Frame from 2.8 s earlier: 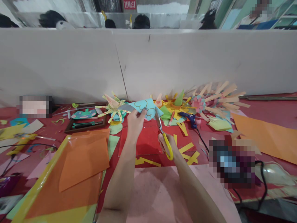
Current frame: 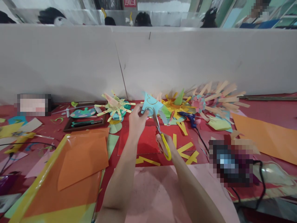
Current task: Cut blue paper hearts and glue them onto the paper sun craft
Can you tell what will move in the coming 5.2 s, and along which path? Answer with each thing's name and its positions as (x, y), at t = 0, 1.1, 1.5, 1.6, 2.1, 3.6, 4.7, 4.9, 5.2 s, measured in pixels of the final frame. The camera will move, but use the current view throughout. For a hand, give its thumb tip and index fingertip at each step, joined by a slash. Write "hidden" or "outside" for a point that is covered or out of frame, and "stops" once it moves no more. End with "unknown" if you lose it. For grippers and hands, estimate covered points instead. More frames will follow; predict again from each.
light blue paper sheet: (151, 103) (155, 104) (157, 105) (157, 105) (157, 106) (160, 114) stops
left hand: (148, 110)/(147, 107) (154, 111)/(152, 114) (155, 112)/(154, 115) (155, 113)/(154, 115) (155, 112)/(154, 114) (155, 113)/(154, 117) stops
right hand: (154, 134)/(157, 140) (157, 133)/(157, 138) (159, 131)/(158, 138) stops

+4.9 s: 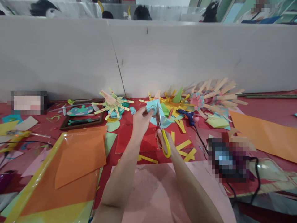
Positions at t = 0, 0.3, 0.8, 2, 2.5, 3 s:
left hand: (153, 110)/(150, 115) (152, 110)/(150, 114) (151, 109)/(149, 114) (148, 108)/(147, 112) (147, 107)/(147, 110) (150, 109)/(150, 110)

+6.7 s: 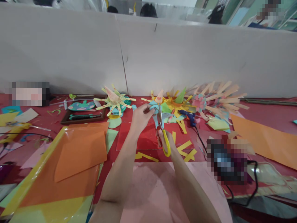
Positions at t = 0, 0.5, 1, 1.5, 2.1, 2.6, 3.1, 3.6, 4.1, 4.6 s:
yellow-handled scissors: (162, 129) (162, 129) (161, 130) (160, 130) (160, 130) (160, 130) (162, 128) (164, 128) (164, 127) (172, 126)
right hand: (154, 130)/(158, 135) (154, 131)/(158, 136) (155, 130)/(158, 137) (154, 132)/(159, 138) (154, 131)/(156, 138) (155, 132)/(158, 139) (157, 130)/(157, 136) (160, 129)/(157, 135) (159, 128)/(158, 134) (164, 123)/(163, 131)

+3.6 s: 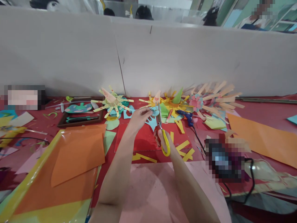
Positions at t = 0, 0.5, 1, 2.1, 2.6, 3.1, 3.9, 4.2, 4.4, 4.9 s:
yellow-handled scissors: (162, 128) (162, 128) (169, 126) (168, 125) (164, 129) stops
small blue paper heart: (155, 112) (151, 109) (147, 113) (154, 107) (157, 105) (159, 109) (156, 104) (156, 104) (158, 106) (158, 109)
left hand: (154, 111)/(152, 114) (151, 108)/(149, 108) (151, 114)/(154, 113) (156, 111)/(152, 111) (159, 109)/(154, 111) (161, 112)/(156, 114) (158, 108)/(153, 111) (159, 108)/(152, 111) (160, 110)/(155, 112) (160, 113)/(157, 113)
right hand: (158, 129)/(155, 136) (157, 129)/(156, 135) (162, 124)/(160, 132) (161, 126)/(158, 130) (158, 129)/(156, 133) (158, 128)/(158, 134) stops

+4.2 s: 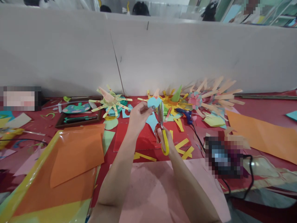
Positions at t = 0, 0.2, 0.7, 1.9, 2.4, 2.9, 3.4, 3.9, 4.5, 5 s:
small blue paper heart: (154, 103) (156, 105) (157, 107) (157, 108) (157, 108) (156, 108) (153, 109) stops
left hand: (157, 106)/(150, 109) (158, 109)/(153, 111) (158, 111)/(155, 112) (158, 112)/(155, 113) (157, 112)/(155, 112) (157, 111)/(152, 113) (154, 113)/(155, 113) (153, 112)/(153, 114) (152, 111)/(151, 115) (152, 111)/(151, 115)

